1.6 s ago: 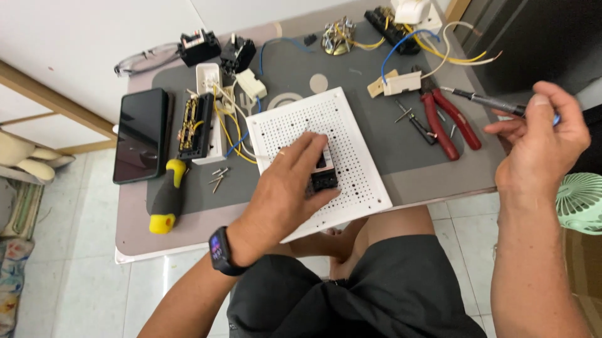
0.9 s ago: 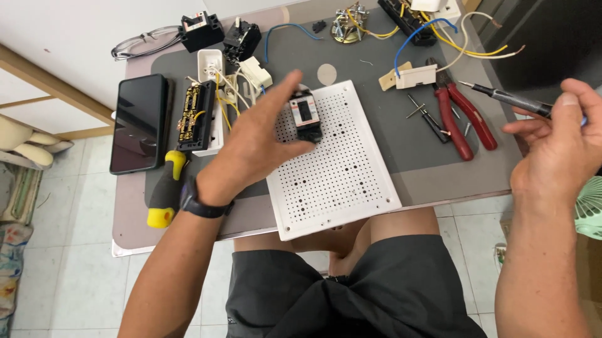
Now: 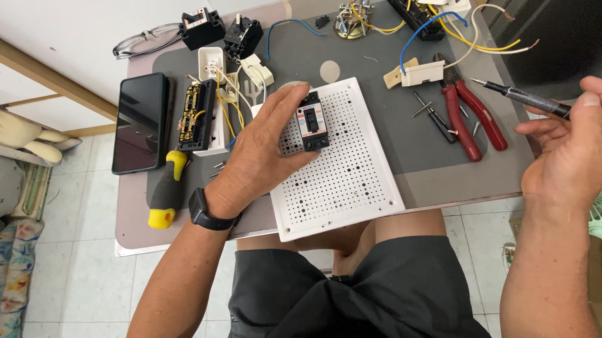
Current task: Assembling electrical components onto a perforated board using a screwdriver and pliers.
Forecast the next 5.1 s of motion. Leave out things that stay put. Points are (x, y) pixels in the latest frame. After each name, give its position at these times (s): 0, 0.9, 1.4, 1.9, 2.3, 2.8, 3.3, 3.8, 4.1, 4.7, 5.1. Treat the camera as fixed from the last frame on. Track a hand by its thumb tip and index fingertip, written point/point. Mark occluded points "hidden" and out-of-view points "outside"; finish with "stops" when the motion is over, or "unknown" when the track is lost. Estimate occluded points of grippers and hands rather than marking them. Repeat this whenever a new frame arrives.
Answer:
black circuit breaker with white label: (312, 121) (310, 132) (299, 142) (314, 135) (307, 153) (315, 147) (320, 140) (324, 132) (334, 129) (322, 126) (320, 133)
left hand: (311, 155)/(304, 85) (313, 146)/(299, 83) (305, 117)/(304, 92) (311, 170)/(312, 108) (311, 177)/(314, 123) (305, 186)/(310, 109) (316, 172)/(326, 128) (343, 158)/(330, 108) (330, 137)/(335, 86) (340, 141)/(318, 86) (330, 124)/(321, 87)
right hand: (587, 99)/(579, 81) (585, 100)/(580, 83) (585, 100)/(576, 81) (583, 100)/(576, 83) (577, 101)/(570, 84) (569, 111)/(545, 103) (570, 110)/(546, 104) (588, 101)/(576, 82) (587, 102)/(579, 83) (579, 102)/(569, 84) (576, 105)/(563, 86)

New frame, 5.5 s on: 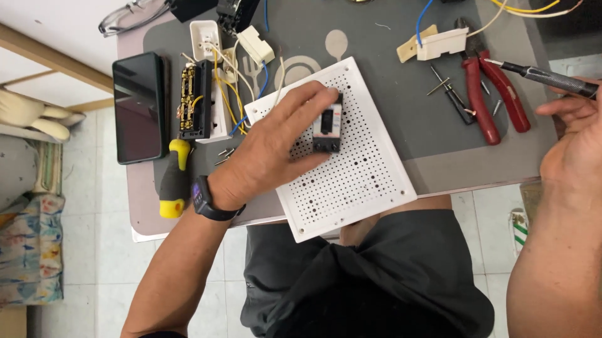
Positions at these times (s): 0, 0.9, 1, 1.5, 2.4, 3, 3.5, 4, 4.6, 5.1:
left hand: (326, 156)/(331, 92) (319, 154)/(303, 77) (322, 153)/(304, 77) (323, 22)/outside outside (362, 2)/(340, 4) outside outside outside outside
right hand: outside/(571, 80) outside outside outside outside outside outside outside outside outside

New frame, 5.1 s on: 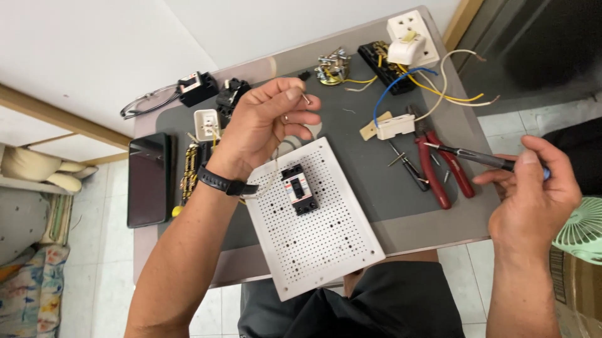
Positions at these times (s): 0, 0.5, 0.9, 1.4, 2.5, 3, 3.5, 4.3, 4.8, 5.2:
small silver screw: (306, 98) (297, 118) (290, 133) (284, 195) (313, 206) hidden hidden hidden hidden hidden
left hand: (296, 93)/(306, 90) (287, 113)/(294, 107) (287, 147)/(294, 122) (285, 203)/(293, 194) (304, 216)/(311, 208) (294, 124)/(292, 135) (325, 82)/(325, 87) (334, 56)/(331, 64) (346, 53)/(348, 58) (330, 64)/(332, 78)
right hand: (524, 153)/(521, 139) (521, 154)/(518, 139) (526, 154)/(522, 138) (523, 156)/(505, 152) (524, 162)/(502, 153) (530, 153)/(527, 139) (532, 157)/(529, 144) (535, 161)/(530, 148) stops

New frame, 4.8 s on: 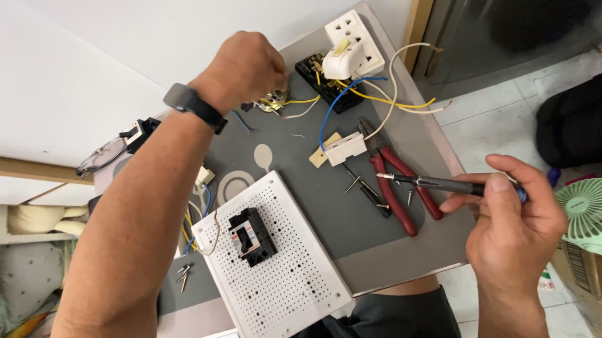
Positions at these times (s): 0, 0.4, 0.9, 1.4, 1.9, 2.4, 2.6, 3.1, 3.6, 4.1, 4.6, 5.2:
round magnet covered in screws: (272, 100) (272, 100) (272, 100) (272, 100) (266, 99) (264, 106) (263, 107) (263, 111) (267, 112) stops
left hand: (276, 78)/(278, 82) (251, 100)/(258, 113) (265, 108)/(257, 116) (261, 100)/(254, 79) (270, 121)/(253, 64) (269, 131)/(251, 75) (258, 131)/(244, 80) (259, 136)/(240, 89) (262, 139)/(248, 98) (259, 142)/(243, 127) (249, 132)/(250, 134) (252, 124)/(256, 128)

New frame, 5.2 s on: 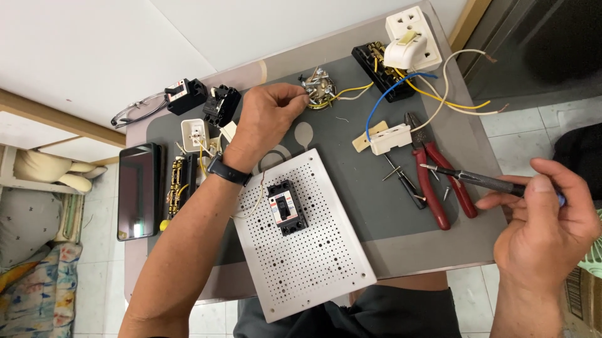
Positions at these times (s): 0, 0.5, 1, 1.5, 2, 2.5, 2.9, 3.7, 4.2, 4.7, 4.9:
left hand: (306, 98)/(308, 103) (306, 98)/(308, 90) (287, 86)/(295, 84) (297, 88)/(300, 86) (326, 71)/(318, 86) (305, 88)/(308, 89) (305, 82)/(302, 84) (317, 81)/(328, 71) (331, 105)/(323, 52) (319, 117)/(327, 65) (316, 115)/(329, 60)

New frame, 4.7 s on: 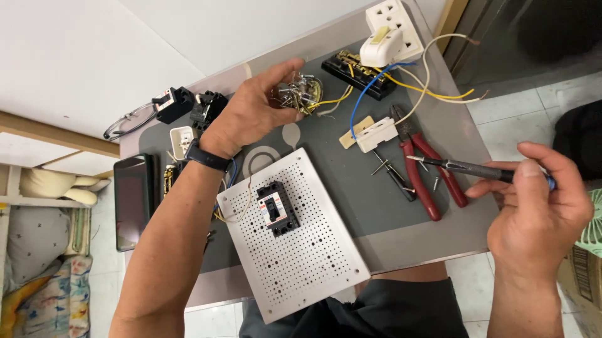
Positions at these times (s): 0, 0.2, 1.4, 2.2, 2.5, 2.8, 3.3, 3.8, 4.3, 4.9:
slim black screwdriver with blue cap: (478, 170) (476, 170) (476, 171) (475, 170) (474, 169) (490, 181) (511, 172) (533, 163) (500, 168) (497, 169)
round magnet covered in screws: (300, 93) (301, 89) hidden (277, 96) (277, 96) (278, 99) (268, 95) stops
black socket base with yellow and white wires: (357, 74) (357, 76) (343, 82) (353, 70) (357, 67) stops
left hand: (301, 116)/(304, 64) (298, 115)/(305, 59) (303, 110)/(301, 95) (337, 121)/(336, 140) (248, 95)/(279, 70) (270, 118)/(289, 71) (263, 110)/(264, 61) (239, 93)/(246, 73) (271, 96)/(276, 84) (269, 97)/(273, 87)
right hand: (525, 163)/(519, 148) (524, 164)/(518, 148) (524, 165)/(517, 149) (521, 162)/(515, 148) (520, 162)/(515, 146) (553, 191)/(556, 162) (580, 322)/(524, 271) (584, 163)/(578, 141) (554, 157)/(545, 140) (545, 158)/(540, 141)

